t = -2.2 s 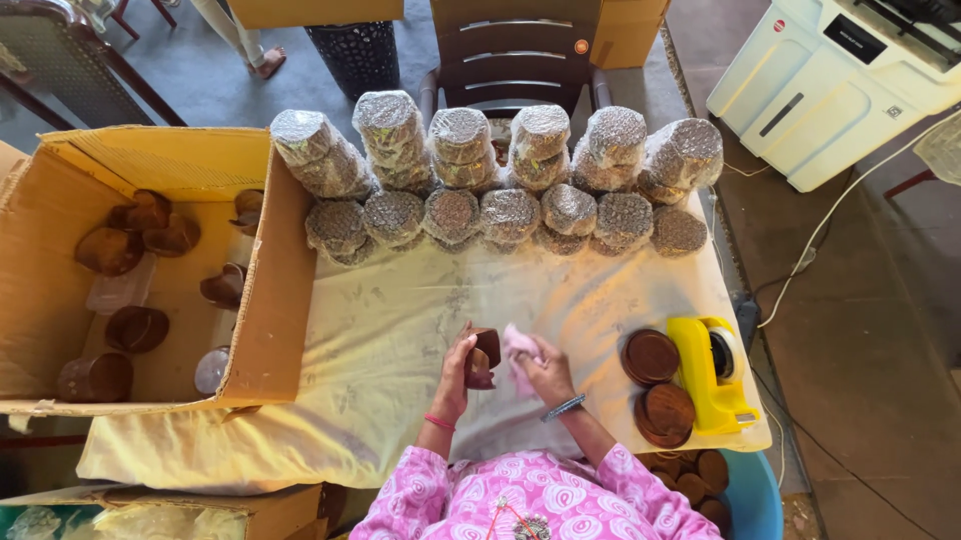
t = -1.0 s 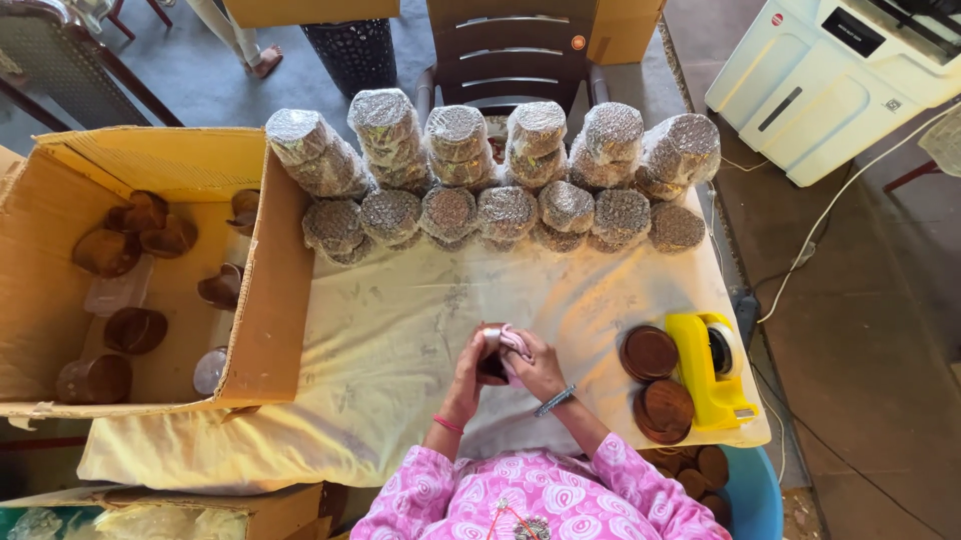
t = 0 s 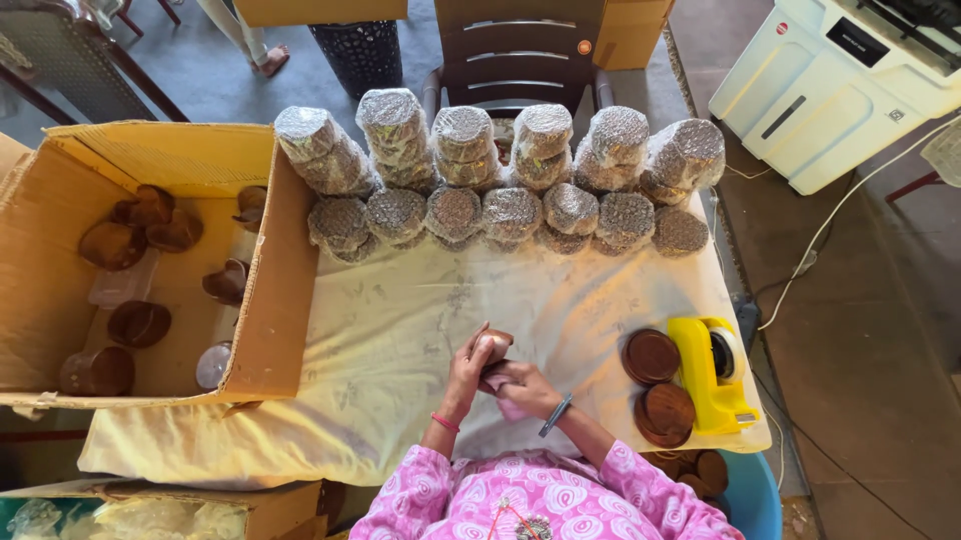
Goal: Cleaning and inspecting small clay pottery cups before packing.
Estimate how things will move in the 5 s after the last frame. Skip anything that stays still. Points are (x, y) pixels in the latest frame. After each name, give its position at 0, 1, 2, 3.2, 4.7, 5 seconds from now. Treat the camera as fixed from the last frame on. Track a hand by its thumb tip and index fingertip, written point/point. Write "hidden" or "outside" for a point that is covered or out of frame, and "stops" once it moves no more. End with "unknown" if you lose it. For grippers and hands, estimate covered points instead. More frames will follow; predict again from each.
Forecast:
pink wiping cloth: (502, 384) (521, 336) (500, 368) (499, 380) (497, 391) (507, 388)
left hand: (487, 338)/(489, 322) (486, 340)/(505, 340) (480, 336)/(502, 336) (483, 340)/(500, 332) (470, 327)/(487, 325) (481, 334)/(503, 337)
right hand: (499, 387)/(494, 388) (522, 351)/(515, 327) (508, 387)/(490, 382) (481, 392)/(494, 384) (496, 398)/(491, 368) (503, 393)/(507, 383)

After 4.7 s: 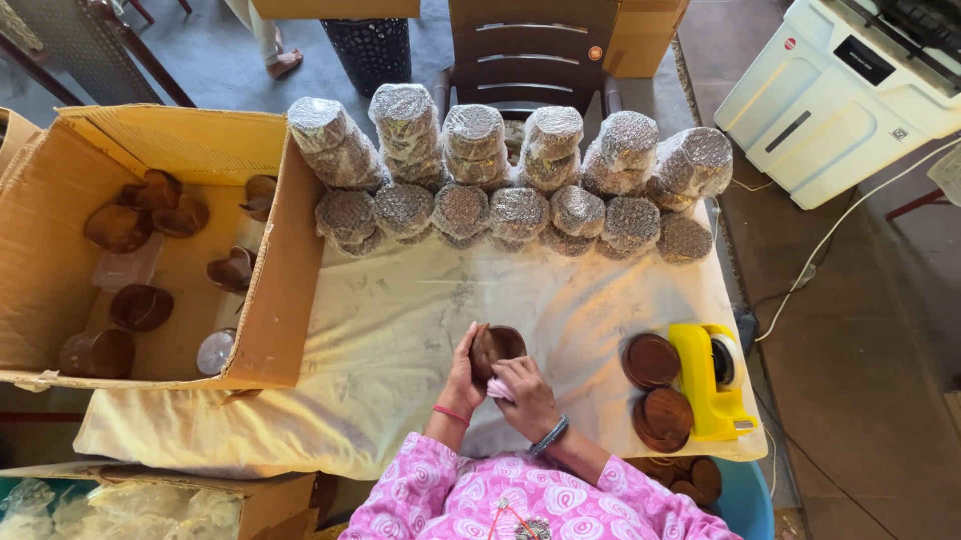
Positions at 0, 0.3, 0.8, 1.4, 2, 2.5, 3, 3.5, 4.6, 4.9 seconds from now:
brown notched cup: (497, 354) (503, 361) (518, 394) (508, 325) (504, 337) (503, 334) (501, 338) (498, 336) (507, 330) (506, 339)
pink wiping cloth: (499, 388) (508, 387) (551, 384) (516, 342) (510, 318) (522, 340) (500, 314) (496, 320) (516, 331) (502, 325)
left hand: (473, 324)/(490, 323) (483, 332)/(505, 336) (512, 391)/(509, 384) (504, 335)/(511, 329) (499, 353)/(507, 345) (511, 366)/(516, 358) (508, 361)/(509, 359) (509, 358)/(506, 354) (515, 353)/(512, 345) (513, 365)/(508, 362)
right hand: (497, 396)/(493, 366) (504, 391)/(508, 382) (536, 401)/(534, 388) (519, 345)/(517, 334) (509, 313)/(508, 305) (520, 334)/(520, 324) (498, 314)/(500, 307) (495, 324)/(496, 312) (514, 343)/(510, 325) (504, 329)/(498, 314)

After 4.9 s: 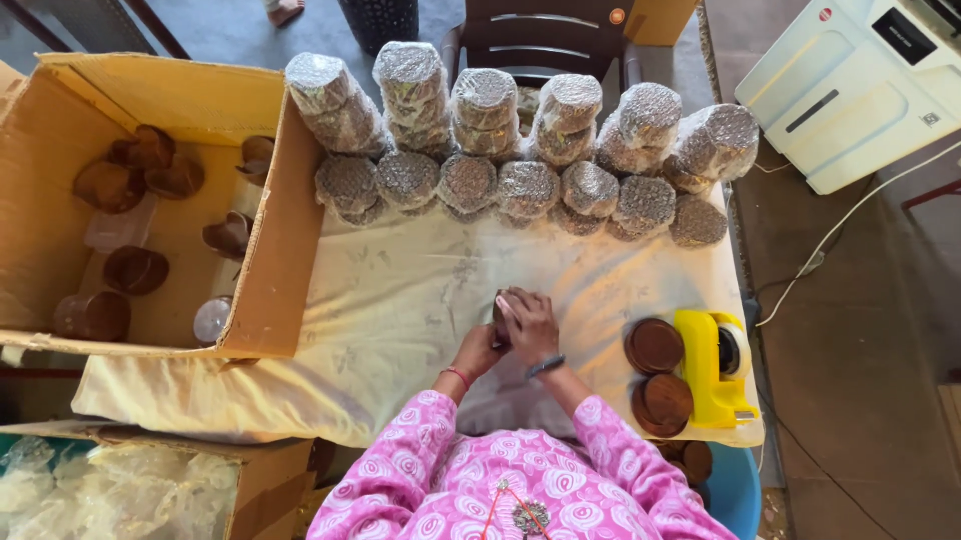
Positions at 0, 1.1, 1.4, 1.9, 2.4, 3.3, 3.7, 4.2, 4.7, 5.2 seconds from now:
brown notched cup: (505, 318) (504, 316) (510, 333) (504, 340) (512, 344) (509, 282) stops
pink wiping cloth: (503, 306) (514, 330) (534, 321) (492, 316) (519, 325) (565, 339) (569, 309) stops
left hand: (511, 345)/(506, 342) (512, 347)/(501, 341) (509, 364)/(505, 348) (511, 375)/(505, 367) (503, 372)/(509, 366) (478, 374)/(478, 360) (455, 366)/(459, 373) (454, 354)/(461, 360) (442, 347)/(450, 352) (432, 347)/(439, 351)
right hand: (504, 311)/(499, 295) (518, 348)/(504, 332) (533, 316)/(528, 300) (492, 315)/(491, 310) (517, 312)/(509, 314) (565, 329)/(567, 323) (542, 334)/(562, 305) (560, 367)/(585, 348) (588, 440)/(604, 430) (584, 470)/(599, 475)

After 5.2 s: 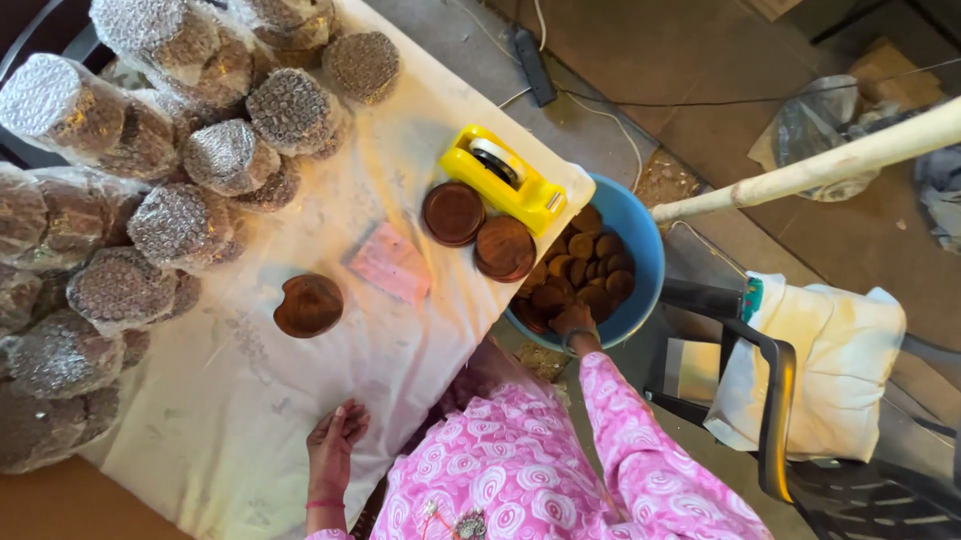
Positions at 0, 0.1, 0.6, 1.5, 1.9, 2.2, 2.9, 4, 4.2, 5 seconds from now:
pink wiping cloth: (390, 262) (390, 262) (390, 262) (390, 262) (390, 262) (390, 262) (390, 262) (390, 262) (396, 276) (520, 235)
small brown wooden disc: hidden hidden hidden hidden hidden hidden hidden (350, 360) (351, 417) (351, 417)
left hand: (341, 410)/(352, 401) (345, 409)/(356, 401) (347, 428)/(358, 419) (344, 439)/(357, 430) (347, 424)/(360, 417) (347, 420)/(360, 413) (346, 418)/(359, 410) (358, 403)/(368, 394) (360, 402)/(370, 394) (446, 334)/(433, 314)
right hand: (554, 316)/(566, 305) (558, 302)/(559, 297) (556, 290)/(559, 291) (591, 284)/(590, 273) (585, 293)/(590, 284) (577, 314)/(588, 295) (573, 308)/(571, 296) (437, 291)/(410, 256) (399, 276)/(393, 243) (526, 229)/(515, 208)

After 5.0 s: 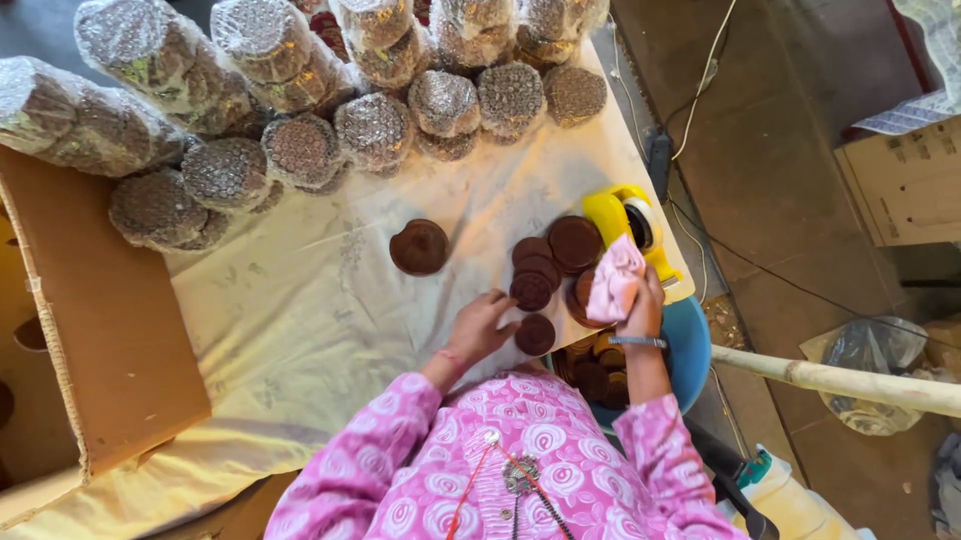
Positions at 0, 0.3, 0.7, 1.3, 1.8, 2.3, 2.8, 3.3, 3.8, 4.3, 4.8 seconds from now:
pink wiping cloth: (614, 279) (609, 312) (596, 290) (602, 281) (598, 300) (588, 296) (593, 294) (472, 266) (409, 270) (361, 306) (337, 307)
small brown wooden disc: (535, 334) (538, 326) (519, 303) (486, 285) (491, 291) stops
small brown patterned wooden disc: (530, 291) (530, 291) (530, 291) (530, 291) (543, 291) (539, 273) (548, 296) stops
small brown wooden disc: (536, 274) (536, 274) (536, 274) (536, 274) (536, 274) (532, 255) (523, 256) (470, 261) (383, 296) (345, 333) (331, 340)
left hand: (517, 324)/(515, 302) (537, 346)/(555, 329) (526, 328)/(533, 288) (494, 280)/(486, 267) (550, 286)/(533, 248) (542, 265)/(522, 255) (516, 236)/(509, 244) (456, 260)/(465, 250) (360, 302)/(368, 283) (305, 309)/(337, 281) (293, 317)/(329, 284)
right hand: (633, 275)/(631, 254) (624, 308)/(622, 292) (606, 285)/(607, 271) (612, 277)/(613, 271) (612, 295)/(614, 284) (597, 290)/(599, 278) (601, 287)/(605, 275) (468, 296)/(462, 269) (391, 263)/(388, 256) (343, 325)/(328, 302) (330, 345)/(302, 330)

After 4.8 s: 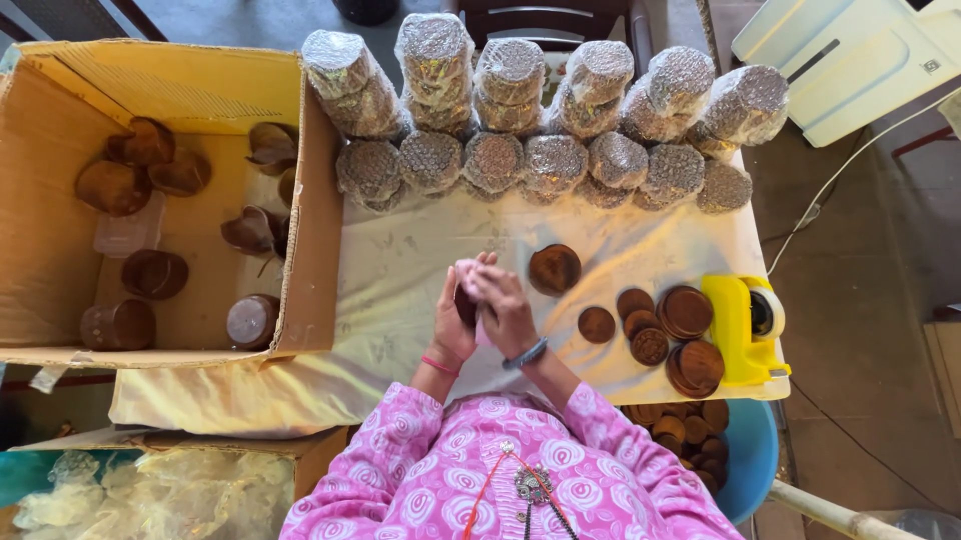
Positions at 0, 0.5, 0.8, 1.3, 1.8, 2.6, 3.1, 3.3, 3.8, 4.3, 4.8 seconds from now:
pink wiping cloth: (471, 280) (455, 280) (516, 281) (471, 286) (467, 293) (470, 290) (463, 283) (471, 300) (476, 276) (476, 301) (497, 296)
small brown wooden disc: (468, 301) (459, 300) (478, 290) (474, 282) (471, 274) (462, 284) (461, 295) (456, 286) (463, 286) (464, 284) (479, 283)
left hand: (451, 270)/(486, 255) (432, 266)/(482, 251) (458, 265)/(475, 259) (443, 269)/(491, 258) (441, 266)/(473, 247) (430, 268)/(464, 248) (438, 271)/(469, 252) (426, 268)/(450, 244) (439, 269)/(461, 255) (437, 268)/(456, 250) (471, 271)/(478, 265)
right hand: (480, 301)/(467, 278) (466, 303)/(452, 281) (523, 263)/(513, 258) (472, 282)/(470, 254) (467, 308)/(453, 286) (475, 289)/(467, 264) (473, 286)/(463, 258) (477, 305)/(470, 280) (477, 269)/(479, 246) (480, 289)/(479, 258) (495, 273)/(491, 267)

